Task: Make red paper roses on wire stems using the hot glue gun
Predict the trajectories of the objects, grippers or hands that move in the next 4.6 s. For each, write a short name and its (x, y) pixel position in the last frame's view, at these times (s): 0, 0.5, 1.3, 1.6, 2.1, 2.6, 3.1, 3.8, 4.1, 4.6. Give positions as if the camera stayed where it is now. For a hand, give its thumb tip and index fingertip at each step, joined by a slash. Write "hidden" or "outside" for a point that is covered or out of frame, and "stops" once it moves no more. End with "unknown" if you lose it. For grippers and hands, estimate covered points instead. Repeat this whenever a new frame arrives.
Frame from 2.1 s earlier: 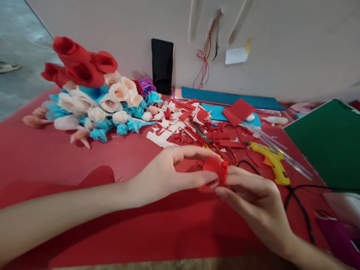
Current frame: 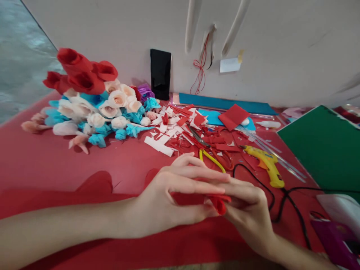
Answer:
small red paper rosebud: (219, 204) (215, 200) (218, 183) (219, 187) (224, 191) (220, 193) (220, 205) (219, 221) (219, 229) hidden
left hand: (215, 206)/(239, 197) (214, 206)/(236, 200) (208, 188)/(234, 192) (214, 203)/(233, 201) (213, 202)/(227, 204) (212, 209)/(216, 204) (214, 233)/(225, 233) (214, 237)/(216, 240) (212, 235)/(215, 238) (209, 218)/(208, 221)
right hand: (208, 198)/(206, 190) (207, 200)/(205, 198) (214, 195)/(209, 209) (211, 203)/(207, 213) (210, 210)/(209, 213) (210, 215)/(211, 220) (217, 237)/(220, 241) (221, 242)/(219, 244) (225, 240)/(221, 242) (220, 233)/(216, 222)

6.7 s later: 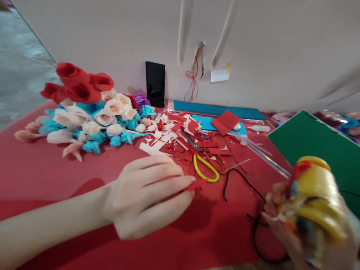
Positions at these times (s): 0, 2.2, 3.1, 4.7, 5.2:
small red paper rosebud: (193, 187) (199, 190) (199, 190) (193, 191) (192, 182)
left hand: (180, 199)/(187, 197) (190, 196)/(189, 196) (187, 199)/(191, 196) (191, 192)/(195, 196) (191, 182)/(190, 183)

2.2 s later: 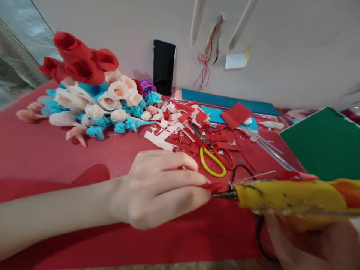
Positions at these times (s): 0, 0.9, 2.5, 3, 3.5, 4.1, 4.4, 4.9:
small red paper rosebud: (214, 187) (214, 187) (207, 188) (202, 177) (200, 178) (218, 204) (221, 211) (222, 211)
left hand: (203, 193)/(202, 193) (199, 195)/(204, 193) (204, 188)/(210, 193) (201, 177)/(200, 178) (203, 182)/(199, 181) (211, 206)/(218, 212) (213, 211)/(222, 222) (213, 214)/(221, 222)

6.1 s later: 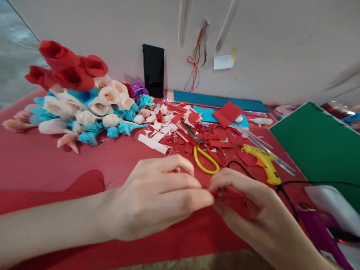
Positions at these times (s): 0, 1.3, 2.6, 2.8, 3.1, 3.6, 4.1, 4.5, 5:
small red paper rosebud: (215, 194) (202, 176) (200, 173) (198, 169) stops
left hand: (196, 198)/(210, 198) (205, 190)/(203, 189) (205, 188)/(203, 183) (203, 182)/(206, 174) (203, 179)/(204, 173) (203, 179)/(202, 175) (203, 179)/(204, 174) (202, 180)/(199, 173) (202, 180)/(199, 177)
right hand: (218, 199)/(214, 199) (226, 191)/(224, 184) (248, 174)/(247, 182) (239, 173)/(233, 177) (234, 174)/(224, 185) (218, 175)/(217, 176) (217, 170)/(218, 173) (219, 163)/(209, 158) (229, 172)/(224, 175)

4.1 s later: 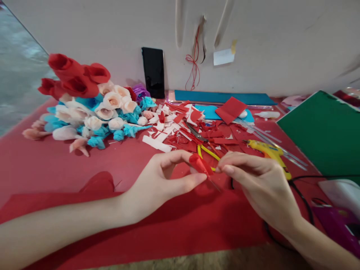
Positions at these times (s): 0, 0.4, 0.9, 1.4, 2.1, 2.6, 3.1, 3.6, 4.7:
small red paper rosebud: (200, 165) (200, 166) (200, 167) (197, 167) (205, 183) (207, 185) (206, 181) stops
left hand: (206, 176)/(206, 171) (205, 177)/(202, 171) (205, 177)/(202, 175) (204, 177)/(198, 169) (212, 194)/(201, 194) (205, 197)/(198, 197) (212, 193)/(205, 192) (211, 194)/(202, 195) (212, 190)/(206, 190)
right hand: (220, 167)/(222, 170) (222, 160)/(212, 156) (232, 168)/(227, 172) (250, 149)/(242, 149) (222, 189)/(217, 190) (224, 189)/(222, 194) (228, 189)/(226, 189) (224, 185)/(219, 187) (244, 176)/(241, 176)

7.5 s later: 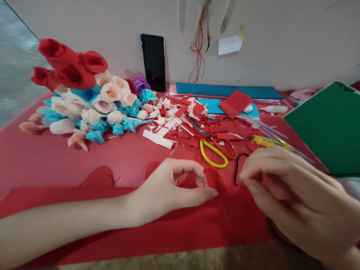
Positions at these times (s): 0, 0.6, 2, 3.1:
right hand: (249, 174)/(246, 182) (250, 181)/(252, 186) (246, 168)/(244, 172) (238, 164)/(237, 170)

